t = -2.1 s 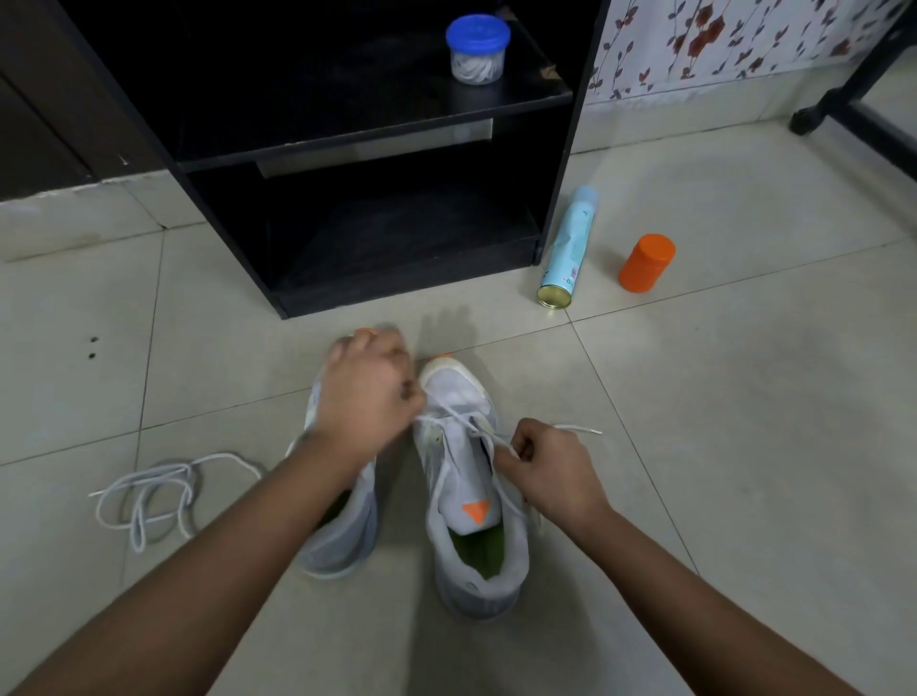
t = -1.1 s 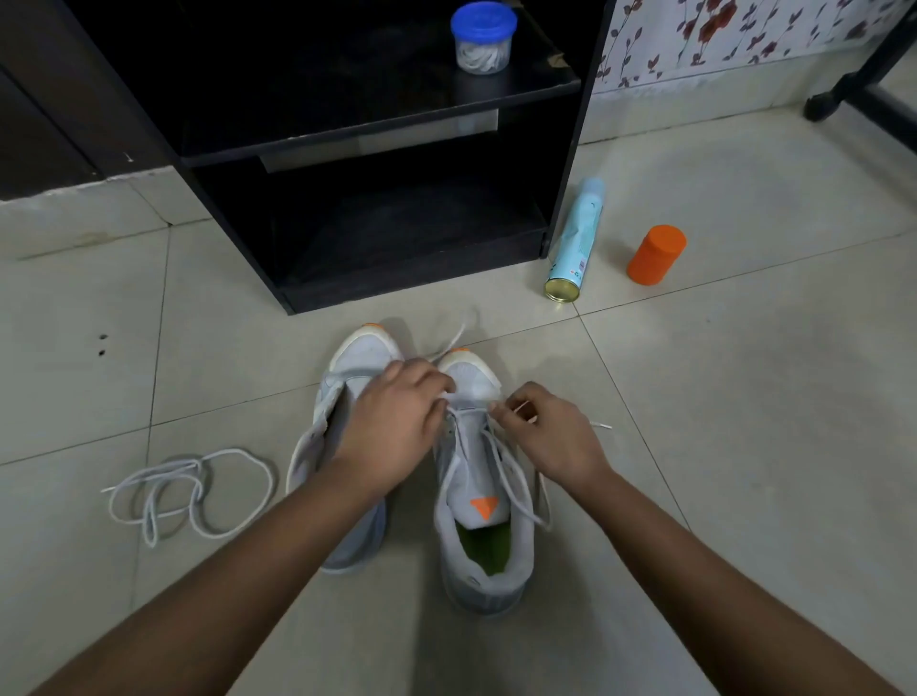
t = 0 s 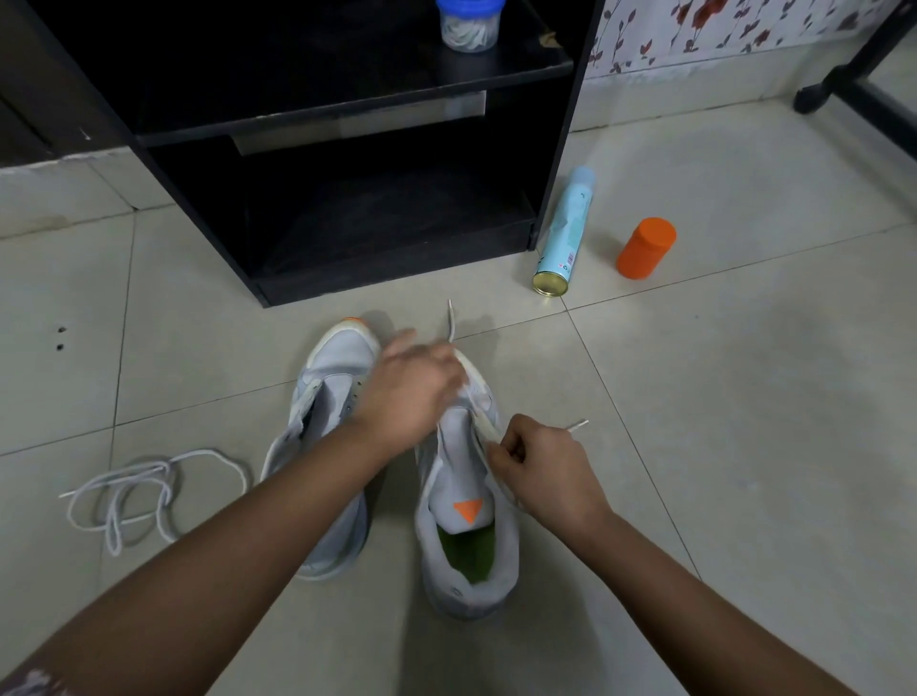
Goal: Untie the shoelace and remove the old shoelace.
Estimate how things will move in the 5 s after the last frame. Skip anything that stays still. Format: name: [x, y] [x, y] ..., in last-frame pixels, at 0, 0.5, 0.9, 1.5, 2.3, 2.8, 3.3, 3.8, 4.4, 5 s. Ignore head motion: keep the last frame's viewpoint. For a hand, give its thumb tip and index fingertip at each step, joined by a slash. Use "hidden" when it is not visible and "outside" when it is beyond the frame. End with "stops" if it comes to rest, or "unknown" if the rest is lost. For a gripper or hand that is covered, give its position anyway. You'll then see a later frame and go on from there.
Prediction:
round white shoelace: [456, 376] [446, 347] [453, 391] [433, 343] [425, 357] [526, 386] [492, 364] [500, 372] [465, 404] [484, 396]
left hand: [456, 376]/[455, 386] [446, 398]/[448, 400] [456, 408]/[479, 393] [456, 418]/[467, 419] [428, 412]/[439, 393] [454, 408]/[398, 429] [432, 424]/[430, 417] [432, 422]/[435, 413] stops
right hand: [492, 441]/[512, 457] [487, 441]/[508, 457] [482, 443]/[507, 460] [481, 445]/[507, 460] [441, 393]/[442, 399] [547, 428]/[560, 474] [466, 405]/[465, 407] [460, 428]/[464, 421] [480, 412]/[482, 411] [504, 399]/[501, 395]

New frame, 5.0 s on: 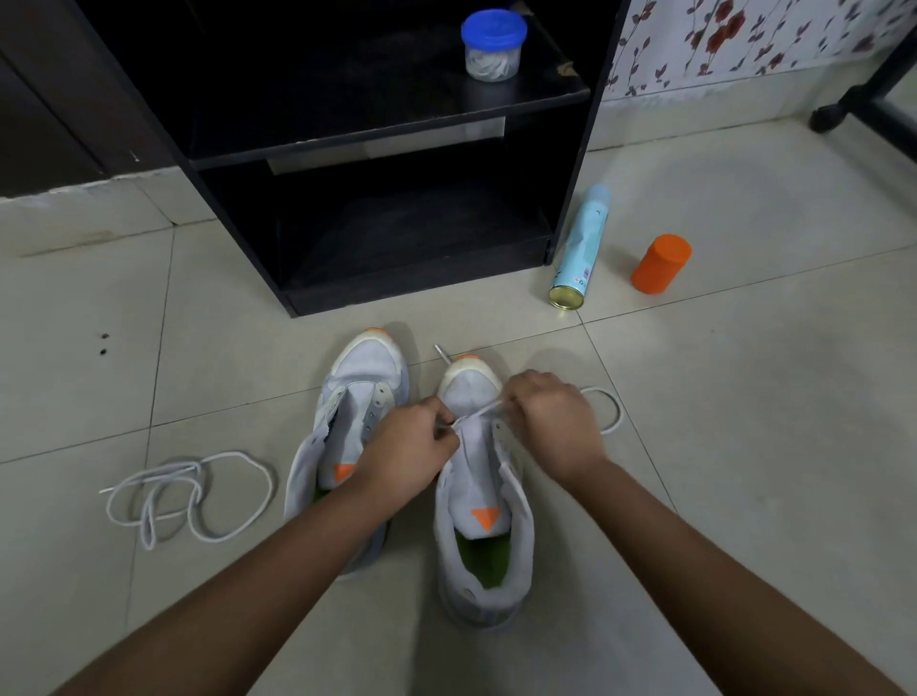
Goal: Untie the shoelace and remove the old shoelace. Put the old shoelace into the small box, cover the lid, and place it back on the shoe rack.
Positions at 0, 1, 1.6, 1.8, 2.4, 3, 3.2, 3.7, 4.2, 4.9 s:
white sneaker with orange mark: [481, 494] [465, 476] [465, 476] [465, 476] [472, 462] [479, 444] stops
white sneaker with orange mark: [350, 442] [350, 442] [350, 442] [350, 442] [353, 457] [375, 443] stops
round white shoelace: [502, 405] [552, 405] [234, 450] [149, 462] [173, 490] stops
small clear plastic container: [491, 60] [491, 60] [491, 60] [491, 60] [491, 60] [491, 60] [491, 60] [479, 66] [446, 281] [435, 447]
round blue lid: [493, 29] [493, 29] [493, 29] [493, 29] [493, 29] [493, 29] [493, 29] [483, 36] [458, 253] [439, 418]
bundle of flat grey-white laces: [491, 63] [491, 63] [491, 63] [491, 63] [491, 63] [491, 63] [491, 63] [472, 165] [448, 290] [438, 449]
left hand: [451, 427]/[453, 414] [534, 432]/[545, 420] [222, 377]/[236, 405] [174, 457]/[158, 449] [313, 481]/[319, 453] [355, 343]/[359, 321] [358, 174]/[370, 166] [376, 139]/[393, 129] [403, 247]/[477, 261] [418, 398]/[449, 431]
right hand: [521, 409]/[517, 404] [560, 381]/[559, 364] [414, 467]/[410, 469] [397, 479]/[390, 483] [493, 470]/[507, 435] [488, 336]/[492, 304] [470, 162]/[472, 110] [478, 75]/[477, 13] [443, 282]/[449, 234] [456, 441]/[451, 401]

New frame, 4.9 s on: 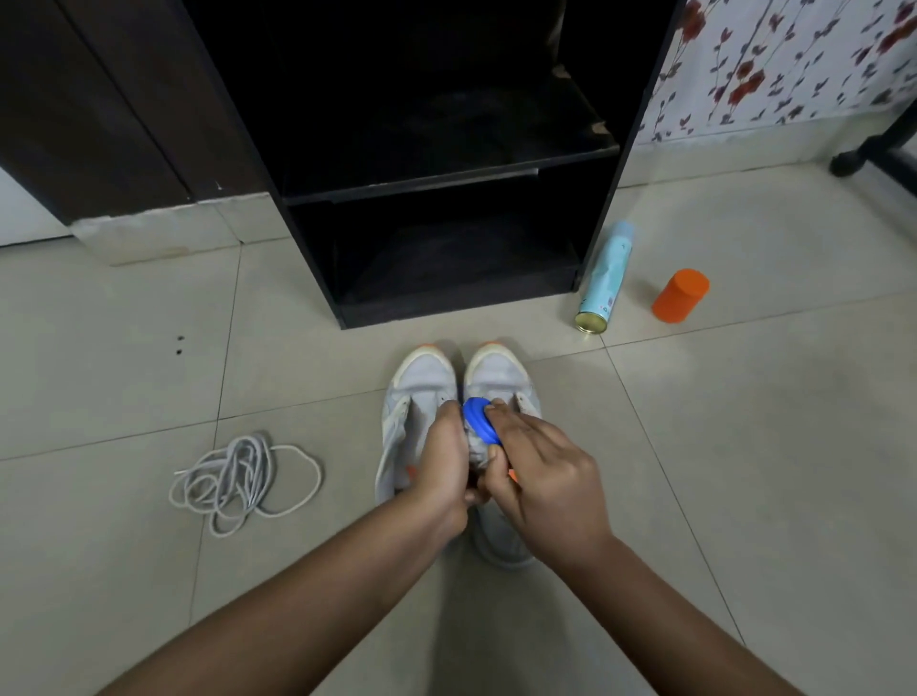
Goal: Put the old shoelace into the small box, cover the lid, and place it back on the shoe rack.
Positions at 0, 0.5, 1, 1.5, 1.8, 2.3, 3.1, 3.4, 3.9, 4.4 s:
small clear plastic container: [477, 446] [486, 458] [515, 450] [529, 443] [530, 443] [542, 433] [576, 467] [612, 486] hidden hidden
round blue lid: [483, 420] [491, 431] [532, 453] [605, 440] [635, 449] [657, 411] stops
bundle of flat grey-white laces: [477, 449] [494, 445] [511, 442] [527, 438] [531, 437] [549, 428] [658, 461] [681, 469] stops
left hand: [464, 404]/[490, 432] [495, 404]/[519, 438] [503, 413]/[531, 436] [514, 406]/[561, 427] [513, 404]/[554, 436] [524, 408]/[545, 399] [567, 442]/[576, 437] [563, 462]/[570, 450] [419, 446]/[437, 438] [272, 525]/[259, 519]
right hand: [499, 440]/[493, 407] [508, 451]/[485, 410] [556, 370]/[551, 424] [631, 369]/[616, 417] [631, 425]/[643, 447] [548, 440]/[552, 429] [649, 456]/[656, 434] [620, 478]/[611, 473] [510, 463]/[501, 448] [320, 458]/[309, 454]

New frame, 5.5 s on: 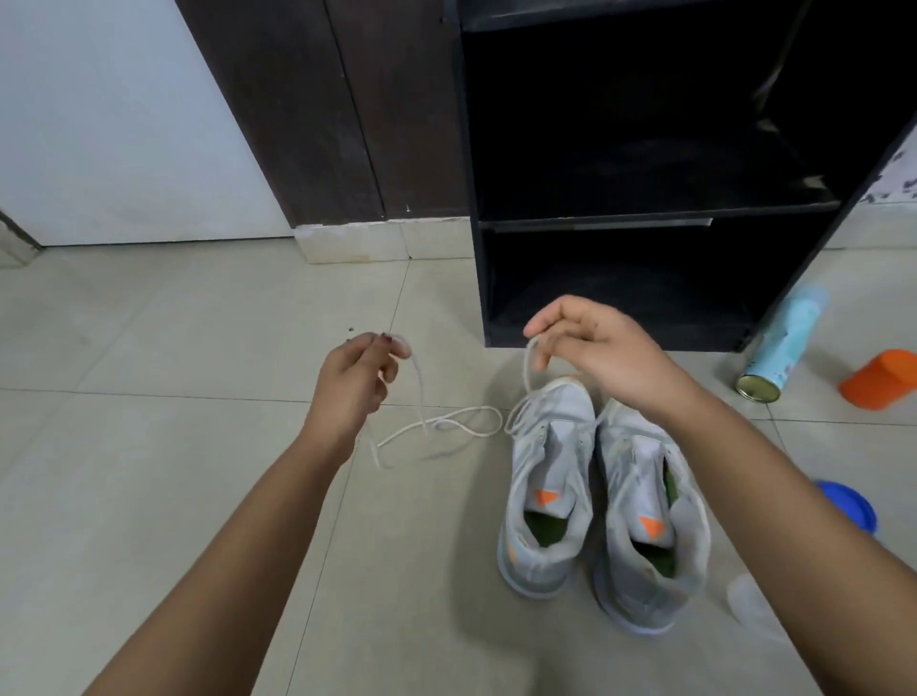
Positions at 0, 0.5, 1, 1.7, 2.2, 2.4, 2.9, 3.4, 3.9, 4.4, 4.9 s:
round white shoelace: [466, 416] [476, 390] [505, 370] [544, 459] [499, 473] [494, 461] [558, 427] [612, 432] [605, 413] [586, 377] [580, 334]
round white shoelace: [415, 425] [442, 491] [471, 412] [432, 515] [418, 465] [418, 465] [418, 465] [418, 465] [474, 497] [498, 454] [501, 436]
left hand: [384, 338]/[405, 360] [452, 314]/[445, 353] [381, 285]/[390, 321] [451, 450]/[441, 463] [473, 429]/[467, 424] [473, 417]/[477, 426] [551, 398]/[552, 392] [617, 380]/[628, 387] [572, 339]/[569, 381] [578, 257]/[579, 308] [569, 269]/[560, 322]
right hand: [542, 340]/[524, 334] [515, 349]/[522, 405] [615, 387]/[636, 426] [650, 485]/[667, 500] [514, 413]/[509, 412] [508, 398]/[505, 403] [556, 391]/[571, 386] [619, 373]/[603, 324] [740, 327]/[728, 342] [644, 384]/[641, 341] [593, 426]/[590, 363]

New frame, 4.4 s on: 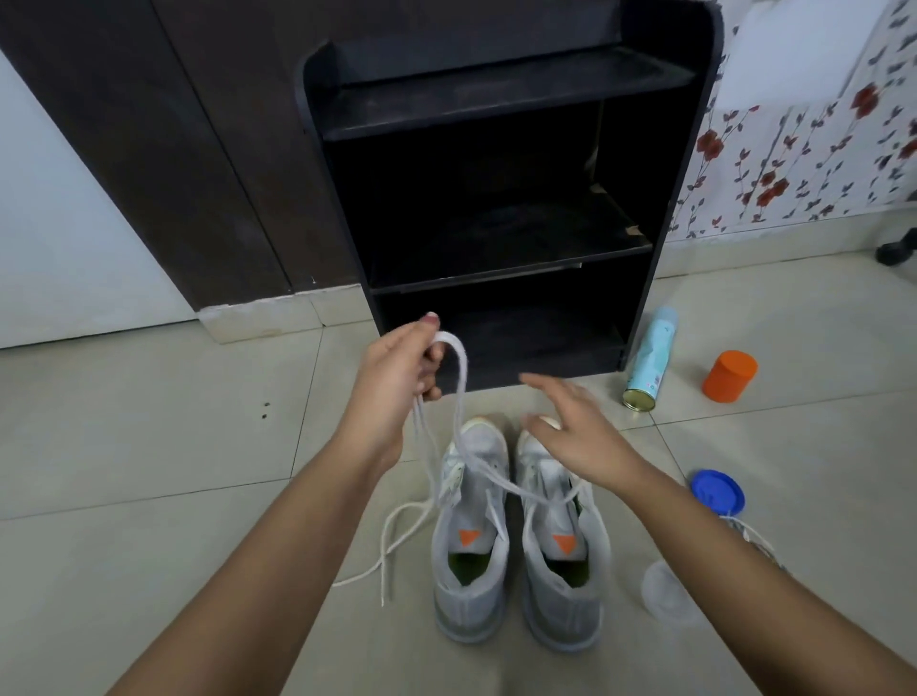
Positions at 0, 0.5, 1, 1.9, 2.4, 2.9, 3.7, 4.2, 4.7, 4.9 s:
round white shoelace: [456, 416] [452, 380] [470, 471] [492, 446] [498, 458] [531, 495] [694, 556] [668, 531] [642, 483] [593, 501]
round white shoelace: [413, 502] [414, 485] [470, 486] [490, 453] [495, 464] [525, 507] [688, 563] [664, 539] [629, 497] [585, 510]
small clear plastic container: [669, 591] [669, 591] [669, 591] [669, 591] [669, 591] [669, 591] [669, 591] [635, 548] [598, 517] [577, 517]
left hand: [435, 316]/[439, 359] [431, 327]/[425, 373] [454, 401]/[487, 414] [486, 422]/[499, 464] [480, 418]/[500, 479] [531, 474]/[561, 465] [588, 527]/[586, 530] [581, 503]/[589, 481] [587, 487]/[607, 490] [567, 475]/[605, 482]
right hand: [524, 413]/[518, 376] [480, 459]/[475, 402] [463, 432]/[480, 461] [501, 403]/[519, 437] [488, 444]/[516, 465] [517, 451]/[499, 453] [670, 559]/[699, 563] [649, 533]/[666, 542] [637, 438]/[611, 468] [574, 497]/[569, 486]

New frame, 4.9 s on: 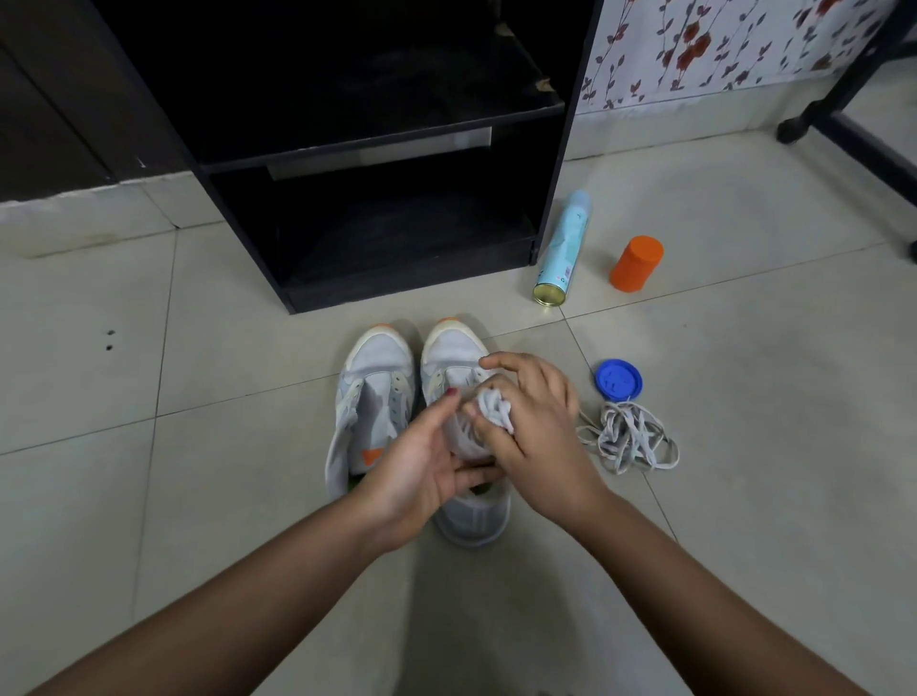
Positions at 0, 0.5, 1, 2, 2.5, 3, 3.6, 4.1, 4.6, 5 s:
round white shoelace: [494, 410] [467, 437] [471, 436] hidden hidden hidden hidden hidden hidden hidden
round white shoelace: [494, 413] [467, 440] [471, 440] hidden hidden hidden hidden hidden hidden hidden
small clear plastic container: [476, 431] [467, 447] [472, 437] [450, 440] [436, 447] [450, 432] [441, 430] [423, 439] [447, 427] hidden
round blue lid: [618, 380] [618, 380] [612, 370] [464, 416] [450, 421] [464, 402] [455, 402] [435, 411] [452, 415] [441, 398]
left hand: [464, 387]/[507, 388] [472, 424]/[493, 417] [464, 430]/[482, 414] [443, 399]/[467, 416] [429, 405]/[475, 414] [453, 419]/[470, 404] [445, 421]/[468, 398] [422, 397]/[458, 386] [461, 380]/[455, 376] [414, 333]/[406, 386]
right hand: [472, 409]/[469, 396] [468, 437]/[447, 404] [599, 382]/[600, 360] [450, 446]/[458, 380] [443, 439]/[446, 380] [457, 416]/[459, 368] [450, 415]/[457, 364] [430, 429]/[437, 371] [491, 350]/[443, 398] [473, 365]/[446, 389]

